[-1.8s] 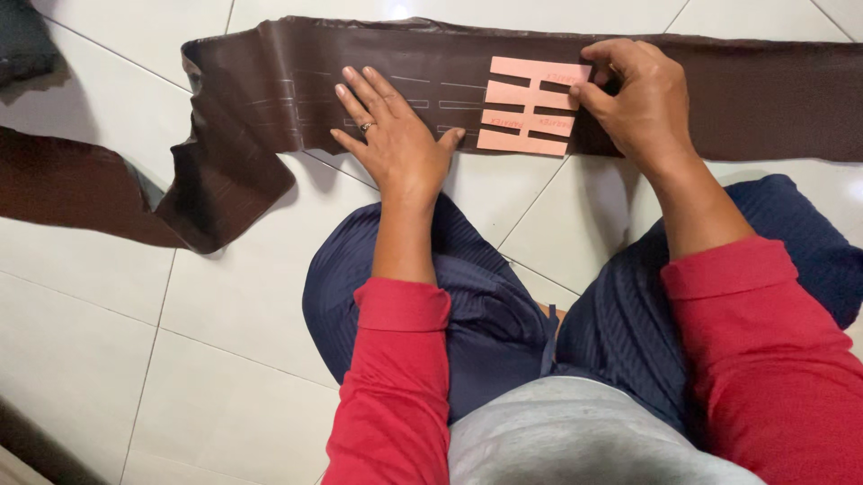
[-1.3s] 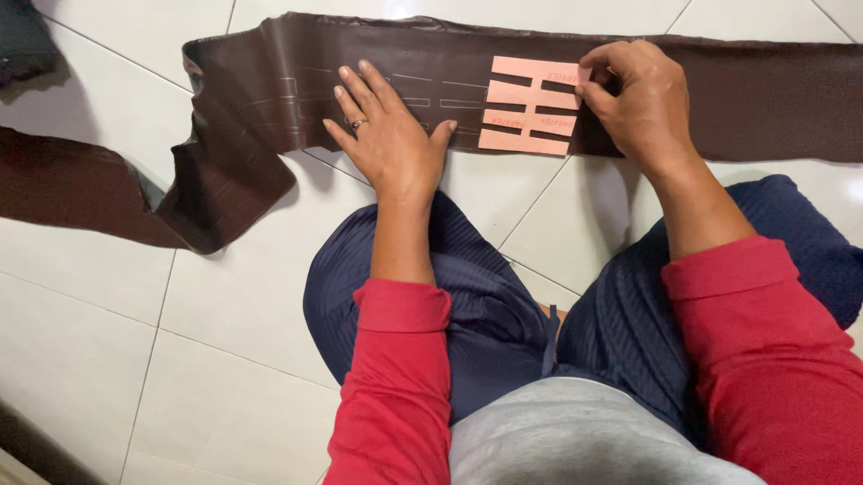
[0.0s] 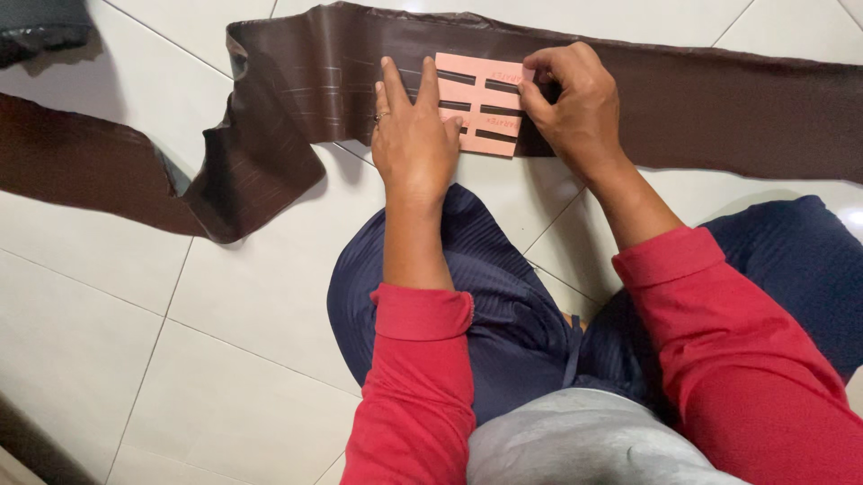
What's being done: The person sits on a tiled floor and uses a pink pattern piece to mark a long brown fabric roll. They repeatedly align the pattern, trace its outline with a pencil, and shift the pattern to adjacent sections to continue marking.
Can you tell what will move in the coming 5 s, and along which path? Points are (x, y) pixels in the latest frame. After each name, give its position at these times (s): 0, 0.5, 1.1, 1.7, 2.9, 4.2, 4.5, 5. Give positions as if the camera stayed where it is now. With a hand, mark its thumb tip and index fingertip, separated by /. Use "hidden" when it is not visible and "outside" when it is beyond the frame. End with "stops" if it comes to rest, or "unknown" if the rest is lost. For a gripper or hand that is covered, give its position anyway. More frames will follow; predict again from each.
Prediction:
left hand: (457, 123)/(423, 57) (463, 125)/(429, 60) (468, 121)/(436, 58) (469, 122)/(437, 59) (469, 122)/(414, 63) (468, 116)/(416, 62) (475, 112)/(426, 54) (466, 112)/(430, 64)
right hand: (525, 78)/(531, 66) (527, 88)/(532, 70) (549, 76)/(572, 68) (550, 74)/(574, 66) (556, 70)/(575, 63) (558, 62)/(576, 59) (547, 64)/(579, 60) (547, 70)/(575, 55)

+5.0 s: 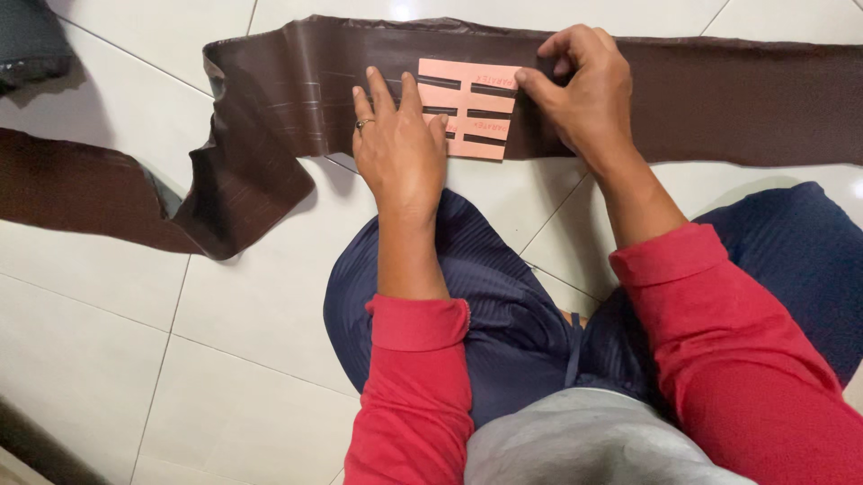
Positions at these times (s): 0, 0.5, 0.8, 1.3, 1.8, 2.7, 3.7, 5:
pink slotted pattern piece: (464, 108) (518, 80) (596, 113) (559, 113) (556, 114) (549, 116) (546, 115) (558, 108)
left hand: (442, 121)/(403, 74) (424, 119)/(400, 75) (482, 142)/(442, 85) (552, 224)/(544, 160) (561, 229)/(533, 165) (555, 230)/(527, 165) (529, 213)/(560, 152) (554, 217)/(546, 202)
right hand: (521, 76)/(548, 60) (574, 73)/(596, 59) (653, 101)/(667, 87) (613, 92)/(620, 80) (611, 91)/(618, 80) (604, 91)/(611, 81) (635, 69)/(635, 63) (544, 142)/(541, 137)

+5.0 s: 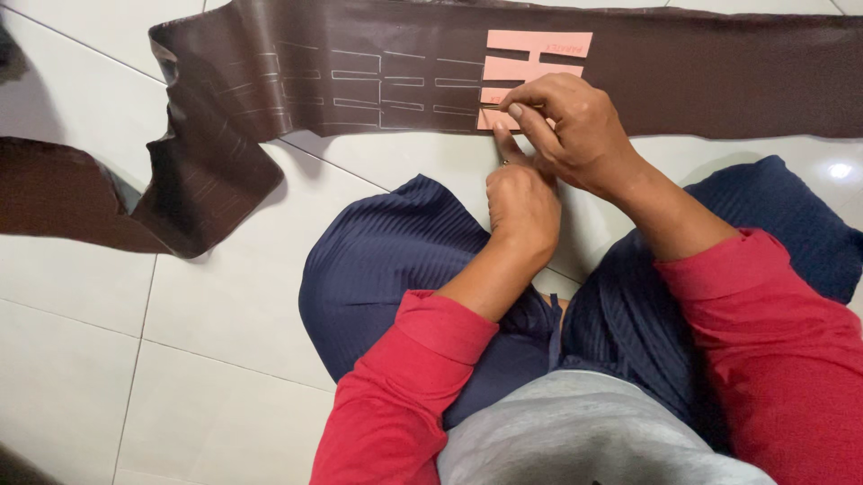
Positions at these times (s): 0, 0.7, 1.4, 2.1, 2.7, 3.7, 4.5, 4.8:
thin yellow marking pencil: (510, 109) (537, 96) (508, 91) (541, 72) (506, 67) (543, 48) (577, 52) (606, 55)
left hand: (532, 193)/(524, 179) (530, 175)/(541, 117) (534, 178)/(520, 162) (525, 174)/(538, 116) (531, 174)/(529, 123) (526, 171)/(537, 113) (520, 173)/(538, 113) (528, 172)/(534, 113)
right hand: (516, 109)/(513, 104) (542, 87)/(544, 86) (513, 96)/(516, 89) (548, 63)/(553, 68) (520, 71)/(518, 66) (564, 41)/(560, 44) (601, 52)/(592, 52) (623, 56)/(615, 56)

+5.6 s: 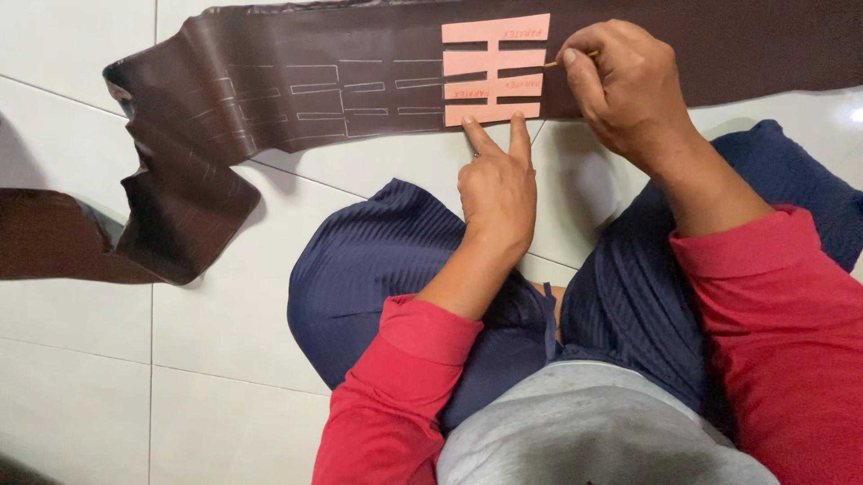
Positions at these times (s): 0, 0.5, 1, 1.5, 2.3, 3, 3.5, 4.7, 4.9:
thin yellow marking pencil: (569, 59) (565, 59) (567, 57) (527, 60) (568, 64) (562, 87) (524, 98) (512, 78) (509, 71)
left hand: (523, 169)/(513, 108) (520, 170)/(513, 107) (523, 171)/(516, 108) (506, 165)/(516, 101) (527, 164)/(514, 101) (529, 168)/(515, 102) (506, 171)/(516, 102) stops
right hand: (576, 54)/(574, 62) (576, 53)/(571, 61) (578, 54)/(575, 59) (532, 60)/(531, 57) (578, 66)/(575, 58) (572, 86)/(569, 80) (534, 103)/(531, 95) (529, 92)/(523, 80) (523, 87)/(519, 77)

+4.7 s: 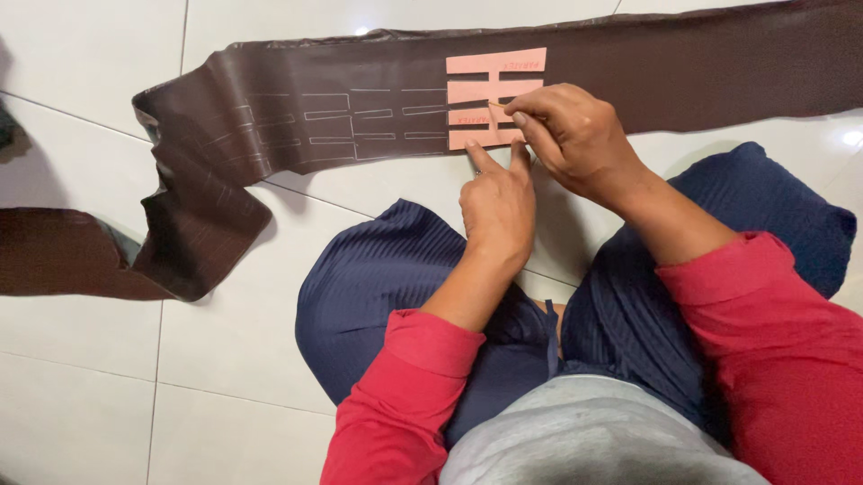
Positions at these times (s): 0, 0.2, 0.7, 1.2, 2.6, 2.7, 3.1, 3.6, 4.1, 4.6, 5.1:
pink slotted pattern piece: (494, 100) (494, 97) (502, 96) (520, 101) (528, 104) (528, 101) (533, 113) (609, 52) (543, 101) (524, 96) (517, 93)
long brown fabric strip: (402, 94) (402, 94) (402, 94) (402, 94) (402, 94) (402, 94) (412, 95) (317, 106) stops
thin yellow marking pencil: (507, 106) (504, 101) (576, 108) (524, 166) (673, 116) (674, 113) (667, 118) (739, 101) hidden hidden hidden
left hand: (503, 193)/(512, 134) (505, 187)/(512, 133) (499, 149)/(498, 151) (493, 121)/(488, 127) (496, 117)/(494, 88) (483, 102)/(465, 53) (429, 94)/(374, 48) (348, 99)/(279, 48) (417, 116)/(331, 78) (448, 124)/(356, 61) (475, 143)/(374, 49)
right hand: (523, 120)/(517, 109) (516, 115)/(513, 106) (591, 104)/(583, 100) (537, 184)/(528, 173) (554, 126)/(579, 52) (555, 125)/(577, 62) (564, 120)/(589, 65) (681, 36)/(681, 30) (597, 56)/(599, 51) (589, 51)/(592, 28) (581, 64)/(587, 32)

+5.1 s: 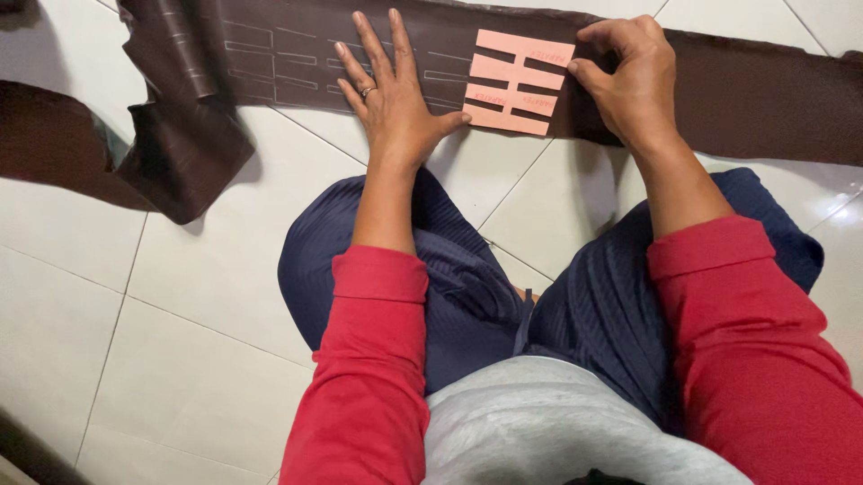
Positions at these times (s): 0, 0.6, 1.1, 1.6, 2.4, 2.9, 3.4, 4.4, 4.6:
left hand: (468, 122)/(389, 9) (468, 133)/(396, 16) (464, 131)/(397, 15) (465, 135)/(396, 19) (465, 132)/(398, 17) (464, 133)/(397, 17) (465, 131)/(398, 16) (463, 127)/(396, 28) (460, 127)/(396, 28)

